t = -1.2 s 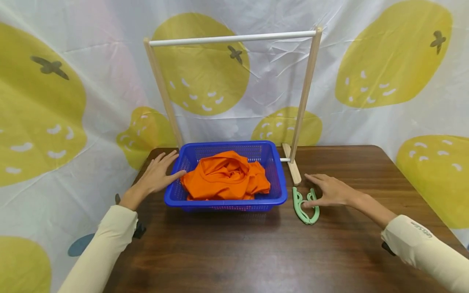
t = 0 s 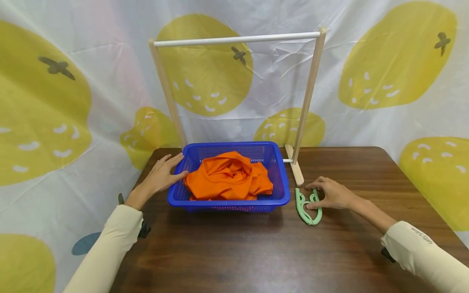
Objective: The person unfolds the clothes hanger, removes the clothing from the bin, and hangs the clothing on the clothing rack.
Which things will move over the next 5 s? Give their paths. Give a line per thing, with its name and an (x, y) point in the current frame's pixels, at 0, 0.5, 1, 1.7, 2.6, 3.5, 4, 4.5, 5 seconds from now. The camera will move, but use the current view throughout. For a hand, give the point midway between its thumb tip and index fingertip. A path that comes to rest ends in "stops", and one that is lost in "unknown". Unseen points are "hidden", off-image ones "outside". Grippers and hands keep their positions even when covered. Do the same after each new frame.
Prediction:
green folding clothes hanger: (309, 208) (309, 208) (310, 208) (311, 203) (312, 172) (289, 153) (269, 150) (251, 153) (242, 156)
right hand: (305, 195) (308, 196) (310, 196) (312, 187) (314, 161) (291, 141) (273, 139) (256, 141) (246, 143)

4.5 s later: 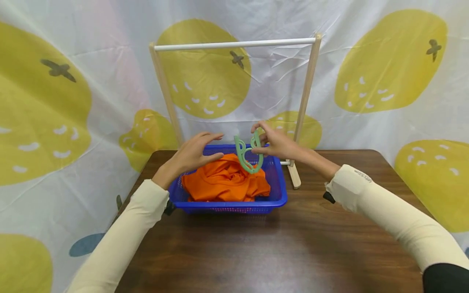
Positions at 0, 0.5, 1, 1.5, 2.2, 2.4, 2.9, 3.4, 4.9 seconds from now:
green folding clothes hanger: (249, 155) (240, 158) (237, 157) (238, 156) (242, 153) (243, 153) (243, 150) (237, 145) (239, 139)
left hand: (227, 146) (238, 145) (229, 147) (219, 153) (220, 155) (221, 154) (222, 152) (216, 149) (217, 148)
right hand: (254, 144) (244, 145) (247, 139) (253, 132) (260, 130) (263, 130) (262, 126) (266, 130) (245, 139)

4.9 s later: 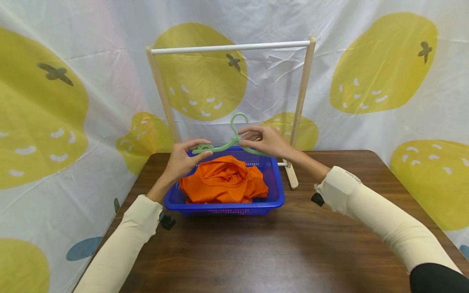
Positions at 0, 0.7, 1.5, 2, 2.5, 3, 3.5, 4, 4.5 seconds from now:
green folding clothes hanger: (236, 141) (238, 147) (238, 147) (236, 149) (238, 150) (240, 147) (240, 142) stops
left hand: (214, 149) (220, 157) (223, 150) (227, 145) (207, 137) (184, 145) (184, 159) (207, 158) (218, 157)

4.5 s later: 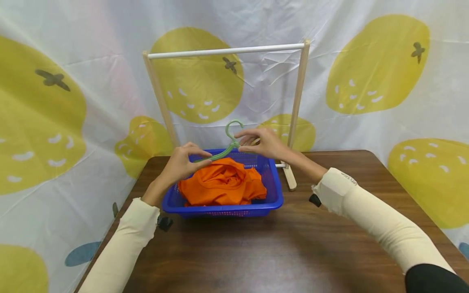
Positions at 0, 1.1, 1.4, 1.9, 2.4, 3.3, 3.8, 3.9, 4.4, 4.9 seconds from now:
green folding clothes hanger: (234, 145) (225, 148) (224, 149) (224, 147) (223, 149) (221, 147) (208, 141) (207, 141) (209, 142) (228, 145)
left hand: (216, 159) (230, 149) (228, 150) (227, 150) (227, 151) (226, 149) (215, 145) (214, 144) (215, 145) (232, 147)
right hand: (240, 144) (249, 153) (251, 152) (251, 151) (248, 150) (248, 134) (273, 130) (275, 132) (274, 143) (248, 150)

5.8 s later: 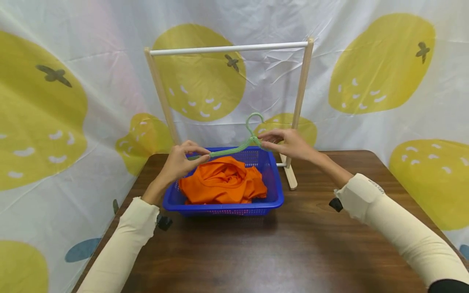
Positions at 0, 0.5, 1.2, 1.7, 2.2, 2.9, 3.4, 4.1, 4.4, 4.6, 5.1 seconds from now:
green folding clothes hanger: (253, 140) (263, 140) (276, 146) (266, 146) (262, 141) (254, 140) (252, 142) (245, 142) (247, 140) (241, 142) (235, 141)
left hand: (214, 156) (209, 155) (207, 168) (213, 154) (210, 153) (217, 150) (220, 150) (226, 147) (211, 149) (217, 149) (227, 147)
right hand: (262, 142) (265, 142) (277, 147) (268, 147) (262, 143) (257, 141) (255, 143) (246, 144) (249, 141) (244, 142) (238, 142)

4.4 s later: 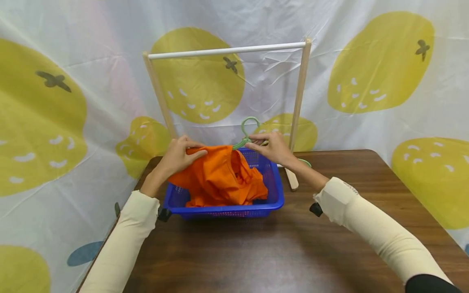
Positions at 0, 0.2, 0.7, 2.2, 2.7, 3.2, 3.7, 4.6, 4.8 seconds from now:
green folding clothes hanger: (246, 141) (240, 143) (234, 143) (227, 142) (218, 140) (210, 136) (202, 138) (199, 146) (199, 145)
left hand: (211, 150) (216, 151) (227, 149) (228, 148) (223, 144) (215, 139) (207, 141) (204, 148) (205, 148)
right hand: (249, 143) (243, 144) (238, 144) (233, 145) (235, 144) (244, 158) (255, 158) (265, 144) (263, 149)

